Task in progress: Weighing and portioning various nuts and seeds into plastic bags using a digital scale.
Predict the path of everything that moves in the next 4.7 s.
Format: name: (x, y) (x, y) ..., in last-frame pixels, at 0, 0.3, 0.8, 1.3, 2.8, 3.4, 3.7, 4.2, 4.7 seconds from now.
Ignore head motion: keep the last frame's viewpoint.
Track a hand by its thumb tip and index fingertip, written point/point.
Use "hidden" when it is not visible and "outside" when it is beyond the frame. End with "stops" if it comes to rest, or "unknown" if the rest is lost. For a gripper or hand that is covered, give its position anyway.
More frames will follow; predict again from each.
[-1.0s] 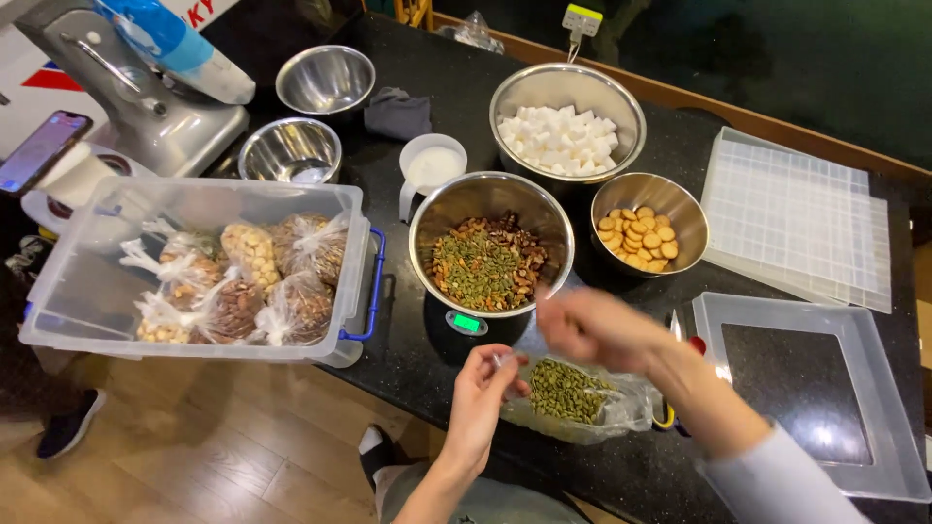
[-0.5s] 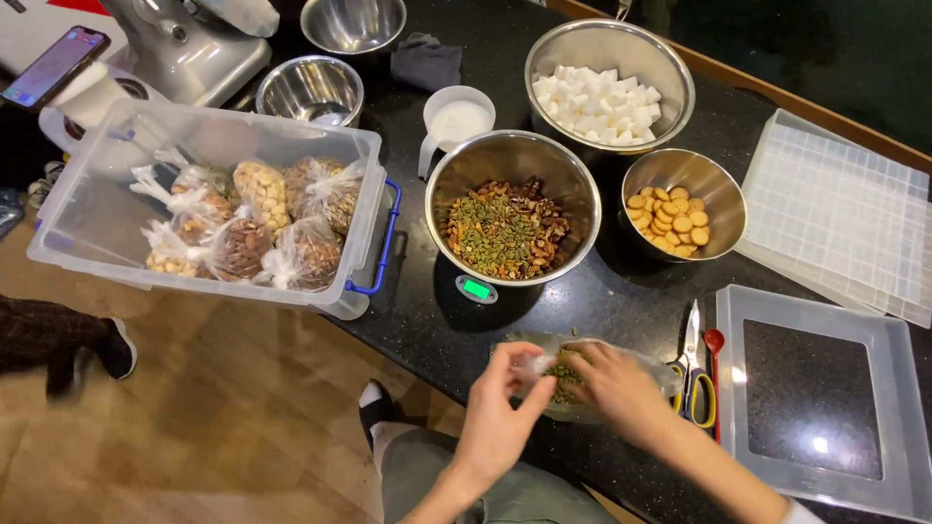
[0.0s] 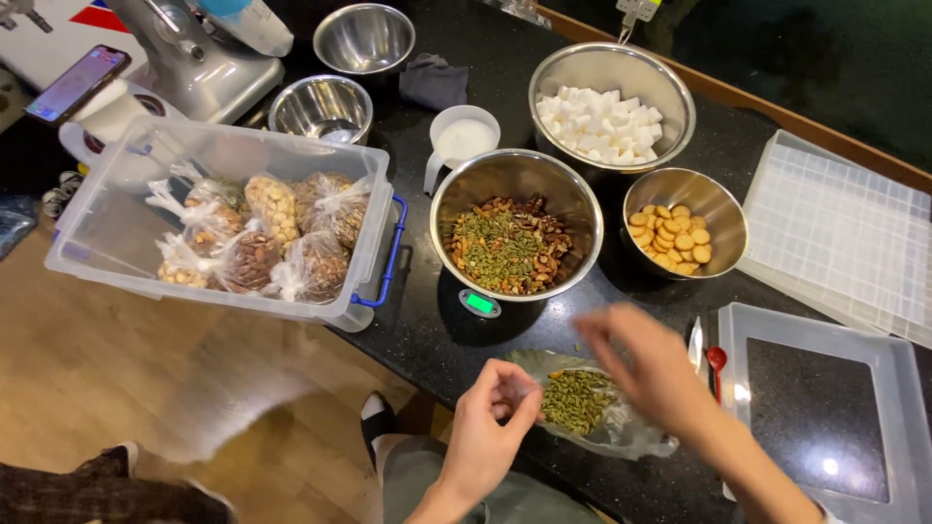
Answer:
clear plastic bag of green pumpkin seeds: (580, 403) (579, 396) (569, 377) (574, 383) outside (538, 377) (533, 369) stops
left hand: (538, 392)/(528, 390) (543, 385)/(535, 384) (524, 357)/(515, 356) (531, 355)/(523, 356) outside (512, 356)/(527, 348) (500, 362)/(505, 335) (485, 387)/(508, 374) (532, 440)/(534, 423)
right hand: (586, 345)/(573, 331) (513, 260)/(504, 225) (531, 243)/(528, 218) (518, 265)/(517, 263) outside (597, 401)/(595, 386) (572, 432)/(575, 425) (516, 390)/(512, 378) (571, 354)/(575, 349)

